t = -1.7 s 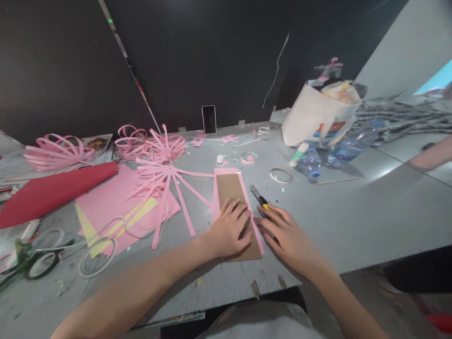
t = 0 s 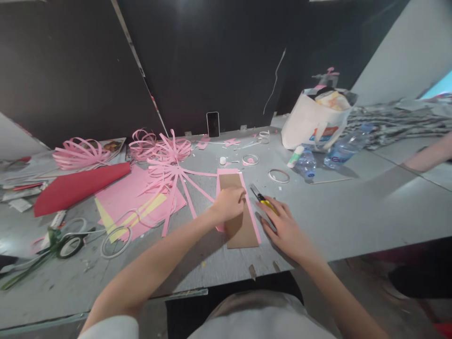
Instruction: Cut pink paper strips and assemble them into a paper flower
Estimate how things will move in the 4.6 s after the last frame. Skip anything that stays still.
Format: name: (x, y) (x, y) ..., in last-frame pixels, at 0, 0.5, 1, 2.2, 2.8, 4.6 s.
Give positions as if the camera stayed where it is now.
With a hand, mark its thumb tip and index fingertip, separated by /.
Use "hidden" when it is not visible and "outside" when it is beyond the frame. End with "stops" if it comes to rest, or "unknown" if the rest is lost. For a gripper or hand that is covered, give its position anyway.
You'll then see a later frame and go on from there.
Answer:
yellow utility knife: (267, 202) (270, 203) (251, 193) (246, 186) (246, 186) hidden
left hand: (240, 199)/(245, 199) (238, 190)/(240, 189) (240, 186)/(240, 178) stops
right hand: (265, 219)/(255, 204) (274, 214)/(267, 199) (257, 200)/(250, 187) (246, 191)/(244, 183) (248, 192)/(246, 188) unknown

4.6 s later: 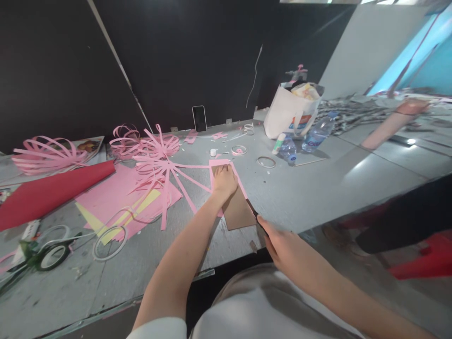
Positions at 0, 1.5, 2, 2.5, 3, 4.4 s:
yellow utility knife: hidden (283, 195) (269, 191) stops
single pink paper strip: hidden (245, 196) (245, 196) (245, 197) (254, 191) (252, 189)
left hand: (232, 174)/(232, 167) (231, 175)/(231, 167) (231, 175)/(232, 168) (232, 175)/(233, 168) (232, 174)/(234, 169) (224, 161)/(226, 162)

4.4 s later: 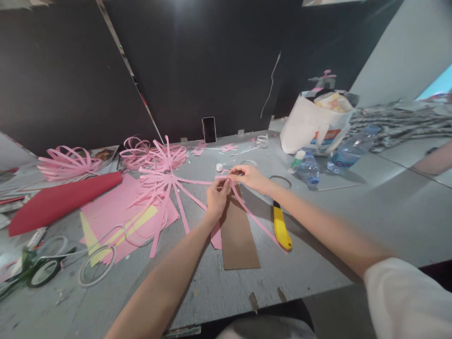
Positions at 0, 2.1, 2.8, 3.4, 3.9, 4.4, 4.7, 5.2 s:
pink paper strip flower: (172, 179) (175, 180) (192, 186) (197, 184) stops
single pink paper strip: (257, 220) (252, 203) (227, 185) (230, 184) (236, 187) (234, 187) stops
left hand: (228, 180)/(230, 181) (175, 176)/(173, 177) (194, 178)/(198, 179) (199, 181)/(203, 181) (195, 179)/(202, 181) (194, 178)/(204, 178) (195, 177)/(205, 177) (196, 178)/(205, 173)
right hand: (229, 177)/(229, 178) (227, 181)/(232, 186) (208, 173)/(213, 176) (204, 175)/(210, 179) stops

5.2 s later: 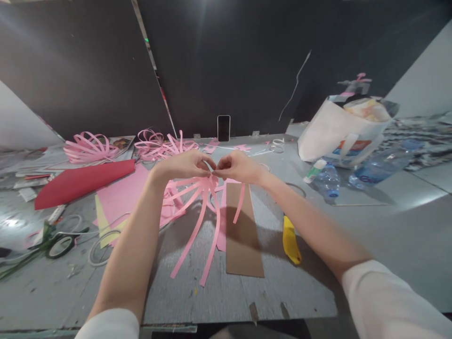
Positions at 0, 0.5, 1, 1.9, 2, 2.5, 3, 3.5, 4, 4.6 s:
pink paper strip flower: (209, 182) (210, 181) (209, 181) (200, 181) (200, 182) (206, 183) (207, 184) (207, 184) (207, 184) (192, 179)
single pink paper strip: (243, 190) (242, 191) (242, 190) (233, 185) (233, 185) (234, 187) (236, 188) (236, 188) (237, 189) (225, 182)
left hand: (207, 177)/(217, 172) (210, 177)/(216, 170) (211, 176)/(217, 169) (202, 174)/(208, 167) (202, 175)/(209, 168) (208, 179)/(215, 170) (210, 180)/(216, 173) (208, 178)/(217, 167) (209, 178)/(217, 168) (196, 174)/(203, 161)

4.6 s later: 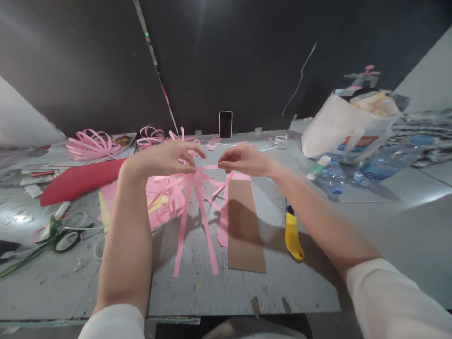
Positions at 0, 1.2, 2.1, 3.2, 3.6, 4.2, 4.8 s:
pink paper strip flower: (194, 175) (169, 183) stops
single pink paper strip: (227, 179) (202, 168) (199, 159) (196, 162) stops
left hand: (198, 170)/(205, 157) (169, 183)/(169, 179) (169, 177)/(173, 175) (168, 175)/(175, 174) (168, 176)/(173, 175) (166, 175)/(175, 175) (168, 175)/(176, 178)
right hand: (218, 166)/(220, 171) (223, 163)/(221, 165) (178, 173)/(181, 175) (178, 175)/(183, 179) unknown

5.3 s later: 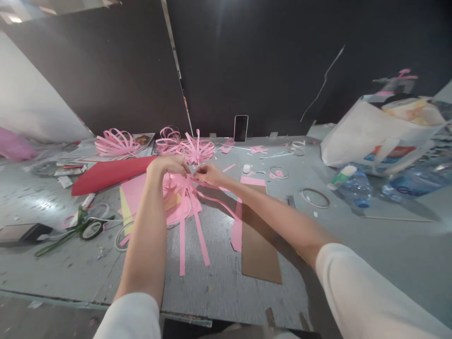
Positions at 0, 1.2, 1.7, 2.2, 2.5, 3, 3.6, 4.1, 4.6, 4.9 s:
brown cardboard template: (258, 232) (258, 232) (258, 232) (258, 232) (258, 232) (258, 232) (258, 232) (255, 231) (251, 231) (248, 231)
yellow utility knife: (291, 203) (291, 203) (291, 203) (291, 203) (291, 203) (291, 203) (304, 232) (306, 218) (309, 223) (309, 226)
single pink paper strip: (228, 168) (231, 172) (231, 172) (222, 175) stops
left hand: (183, 176)/(189, 176) (185, 176)/(191, 179) (181, 174)/(187, 174) (180, 175)/(181, 174) (180, 181)/(184, 178) (185, 180)/(185, 178) (228, 154)/(233, 156) (268, 236)/(271, 225) (268, 237)/(269, 227) (263, 236)/(268, 223)
right hand: (194, 177)/(199, 180) (192, 177)/(196, 181) (197, 173)/(203, 179) (209, 163)/(210, 169) (211, 159)/(212, 164) (213, 128)/(213, 136) (299, 225)/(296, 219) (303, 236)/(294, 219) (304, 235)/(296, 223) (303, 235)/(296, 223)

